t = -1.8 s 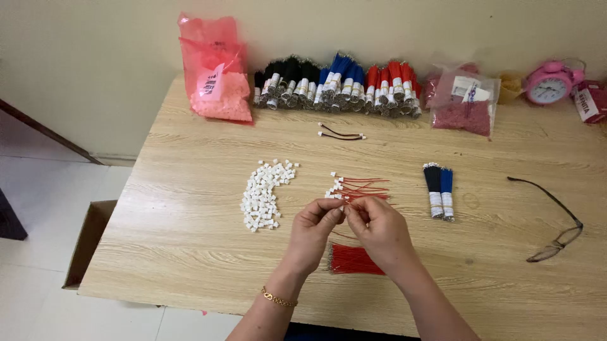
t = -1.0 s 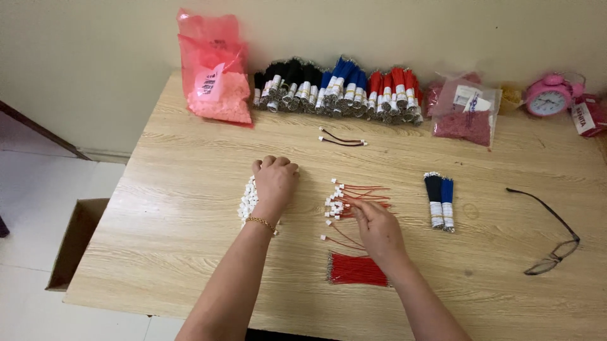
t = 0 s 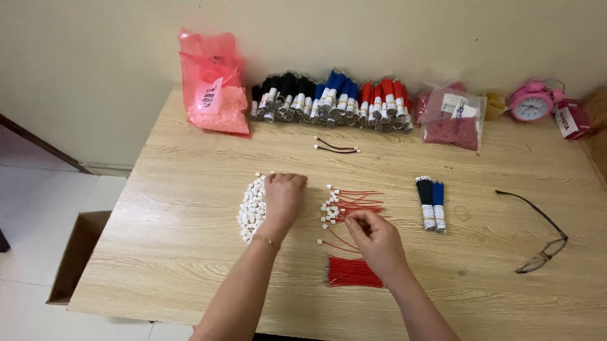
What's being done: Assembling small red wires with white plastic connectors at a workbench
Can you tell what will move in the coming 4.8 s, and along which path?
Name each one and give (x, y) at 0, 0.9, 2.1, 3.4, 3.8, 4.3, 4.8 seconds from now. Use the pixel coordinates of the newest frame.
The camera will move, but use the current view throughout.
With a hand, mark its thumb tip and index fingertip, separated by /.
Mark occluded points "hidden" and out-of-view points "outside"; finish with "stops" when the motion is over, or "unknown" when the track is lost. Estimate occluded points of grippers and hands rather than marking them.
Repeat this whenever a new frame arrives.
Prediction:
short red wire: (346, 219) (346, 232) (338, 229) hidden hidden hidden hidden
left hand: (303, 182)/(305, 181) (327, 222)/(336, 221) (330, 222)/(337, 221) (304, 199)/(301, 196) (331, 224)/(325, 213) (334, 231)/(330, 219) (330, 227)/(330, 218)
right hand: (350, 224)/(347, 220) (347, 233)/(347, 233) (337, 235)/(341, 233) (339, 228)/(340, 225) (340, 228)/(339, 223) (339, 230)/(338, 228) (340, 228)/(340, 229)

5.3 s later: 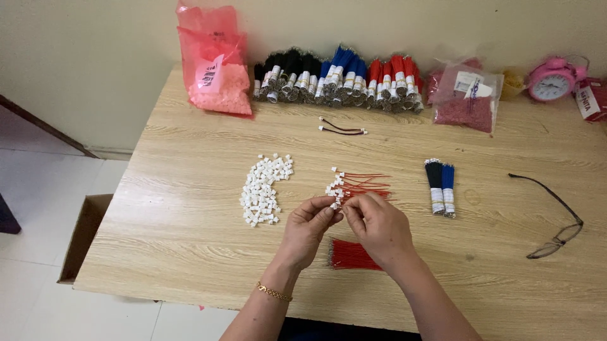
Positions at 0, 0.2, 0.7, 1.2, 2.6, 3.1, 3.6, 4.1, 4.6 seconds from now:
small bunch of red wires: hidden hidden hidden hidden (358, 216) (346, 208) (344, 187) (359, 201) (359, 206)
pile of red wires with white connectors: (358, 186) (358, 186) (358, 186) (358, 186) (358, 186) (358, 186) (354, 169) (359, 174) (359, 174)
left hand: (331, 209)/(333, 200) (331, 209)/(334, 199) (334, 209)/(339, 199) (300, 196)/(300, 182) (358, 269)/(362, 242) (351, 263)/(356, 236) (288, 177)/(281, 160) (299, 184)/(298, 171) (304, 199)/(304, 200)
right hand: (348, 208)/(348, 208) (346, 210)/(347, 210) (344, 212)/(346, 211) (347, 205)/(344, 195) (359, 221)/(356, 220) (342, 215)/(340, 217) (344, 189)/(343, 188) (352, 201)/(349, 198) (349, 207)/(346, 208)

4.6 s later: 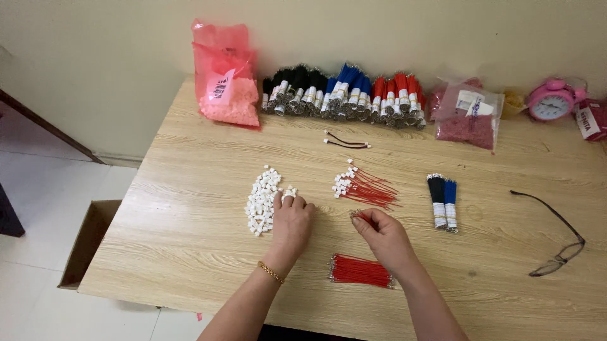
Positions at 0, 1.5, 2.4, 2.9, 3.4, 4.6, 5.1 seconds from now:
white plastic connector: hidden hidden hidden hidden (322, 233) (339, 218) (343, 218)
left hand: (309, 210)/(309, 211) (344, 223)/(346, 225) (327, 226)/(331, 220) (316, 215)/(328, 229) (319, 222)/(327, 211) (336, 218)/(338, 211) (341, 221)/(344, 213)

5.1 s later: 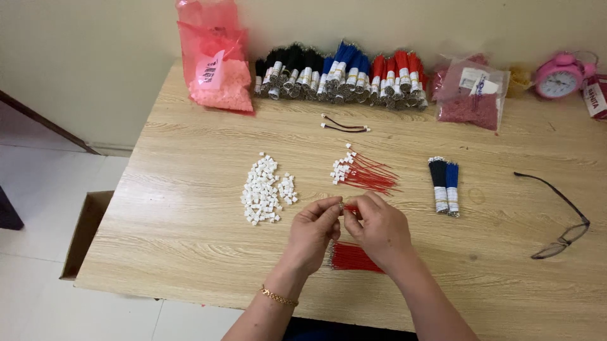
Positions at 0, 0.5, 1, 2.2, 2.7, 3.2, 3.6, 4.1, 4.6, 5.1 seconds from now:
small bunch of red wires: (353, 209) (360, 192) (359, 205) (363, 210) (361, 211) (359, 214) (354, 214) (350, 213) (350, 200) (365, 193)
white plastic connector: (340, 206) (338, 188) stops
left hand: (338, 208)/(341, 200) (320, 217)/(318, 201) (339, 205)/(341, 203) (327, 203)/(331, 207) (330, 206)/(331, 202) (330, 206)/(335, 201) (335, 208)/(337, 201) (332, 209)/(338, 205) (306, 207)/(301, 198) (291, 199)/(293, 197)
right hand: (346, 212)/(350, 210) (356, 200)/(354, 198) (357, 206)/(351, 199) (349, 214)/(346, 211) (348, 216)/(348, 211) (348, 214)/(352, 211) (350, 215)/(350, 213) (342, 217)/(346, 214) (347, 206)/(346, 203) (361, 194)/(357, 187)

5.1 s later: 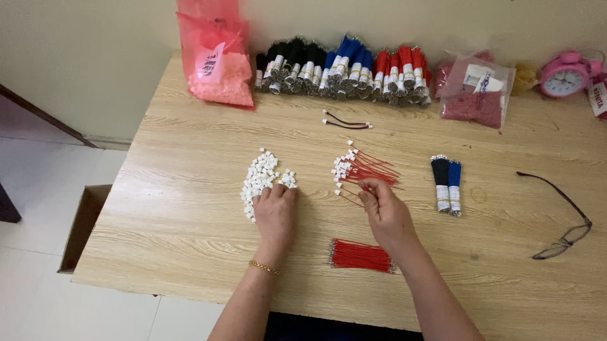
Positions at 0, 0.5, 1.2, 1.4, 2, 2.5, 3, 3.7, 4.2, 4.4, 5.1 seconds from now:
small bunch of red wires: (369, 191) (362, 208) (364, 204) (366, 203) (360, 202) (354, 209) (364, 195) (387, 189) (393, 200) (392, 203) (398, 203)
white plastic connector: hidden hidden (345, 203) (343, 201) (339, 201) (341, 205) (352, 192) (349, 192) hidden hidden hidden
left hand: (293, 196)/(294, 195) (343, 209)/(345, 203) (342, 203)/(344, 202) (337, 200)/(340, 197) (333, 197)/(339, 195) (338, 200)/(341, 199) (319, 195)/(314, 185) (296, 188)/(295, 188) (365, 201)/(365, 196) (369, 198)/(371, 194) (366, 198)/(370, 189)
right hand: (365, 193)/(361, 186) (349, 211)/(346, 208) (349, 208)/(349, 207) (350, 207)/(350, 203) (345, 208)/(349, 204) (344, 212)/(349, 209) (363, 201)/(361, 197) (383, 193)/(382, 184) (378, 201)/(376, 195) (378, 203)/(376, 198) (377, 204)/(379, 202)

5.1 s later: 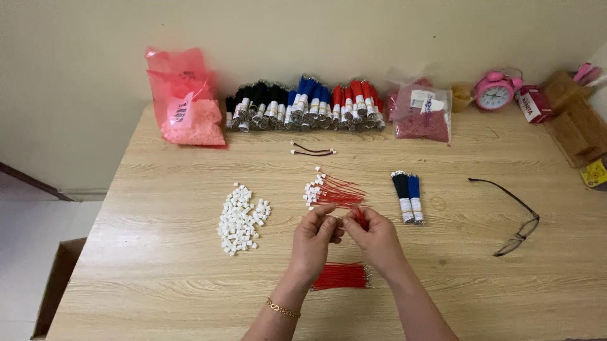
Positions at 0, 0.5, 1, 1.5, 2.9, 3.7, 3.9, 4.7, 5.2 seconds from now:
small bunch of red wires: (360, 219) (356, 215) (357, 221) (346, 215) (355, 212) (350, 208) (351, 209) (342, 211) (337, 208)
white plastic connector: (335, 213) (332, 213) (332, 214) (333, 213) (317, 215) hidden hidden hidden hidden
left hand: (332, 218)/(335, 209) (330, 217)/(332, 209) (329, 218)/(330, 209) (329, 218)/(332, 210) (279, 204)/(278, 198) (328, 209)/(332, 203) (321, 207)/(325, 200) (324, 208)/(328, 202) (327, 208)/(331, 204)
right hand: (342, 222)/(344, 220) (342, 219)/(342, 219) (340, 220)/(343, 221) (335, 219)/(338, 218) (345, 213)/(343, 209) (339, 211)/(337, 209) (339, 213)/(336, 210) (332, 213)/(338, 212) (332, 215)/(334, 212)

